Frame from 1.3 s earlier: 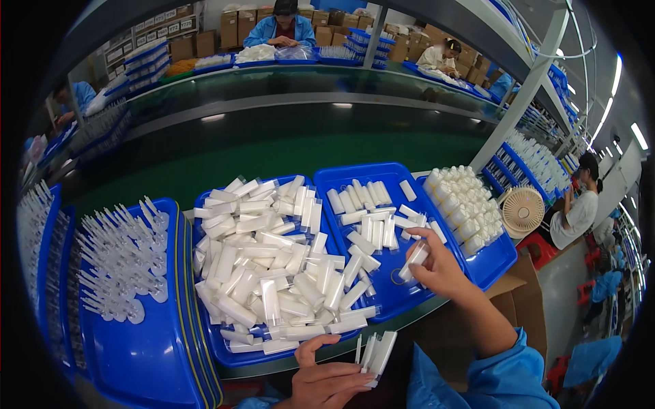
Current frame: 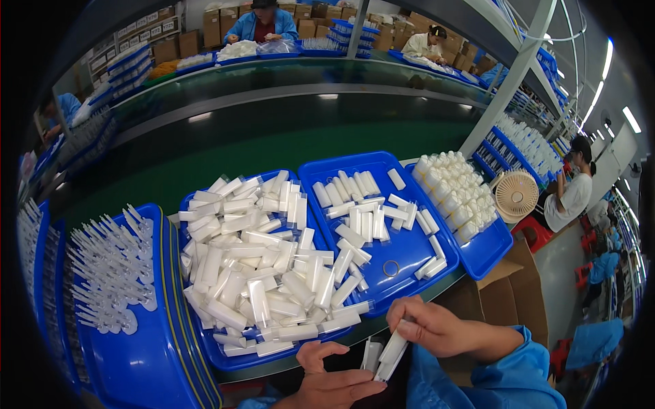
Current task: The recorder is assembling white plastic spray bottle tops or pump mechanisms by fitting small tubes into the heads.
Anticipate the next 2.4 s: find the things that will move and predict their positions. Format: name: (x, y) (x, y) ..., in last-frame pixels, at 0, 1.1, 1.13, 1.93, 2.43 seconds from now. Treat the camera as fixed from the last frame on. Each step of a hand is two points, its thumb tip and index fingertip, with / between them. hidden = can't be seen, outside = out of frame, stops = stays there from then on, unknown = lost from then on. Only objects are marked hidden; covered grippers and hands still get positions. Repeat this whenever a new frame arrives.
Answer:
bunch of white plastic tubes: (372, 359) (371, 352) (372, 352) (380, 361) (379, 374)
white plastic tube with clear sleeve: (435, 268) (394, 299) (394, 301) (404, 338) (391, 370)
left hand: (370, 392)/(378, 388) (374, 384)/(372, 376) (374, 384)/(372, 376) (381, 391)/(383, 386) (381, 400)/(350, 356)
right hand: (397, 328)/(393, 329) (397, 289)/(385, 260) (395, 293)/(379, 266) (404, 329)/(383, 306) (393, 373)/(373, 349)

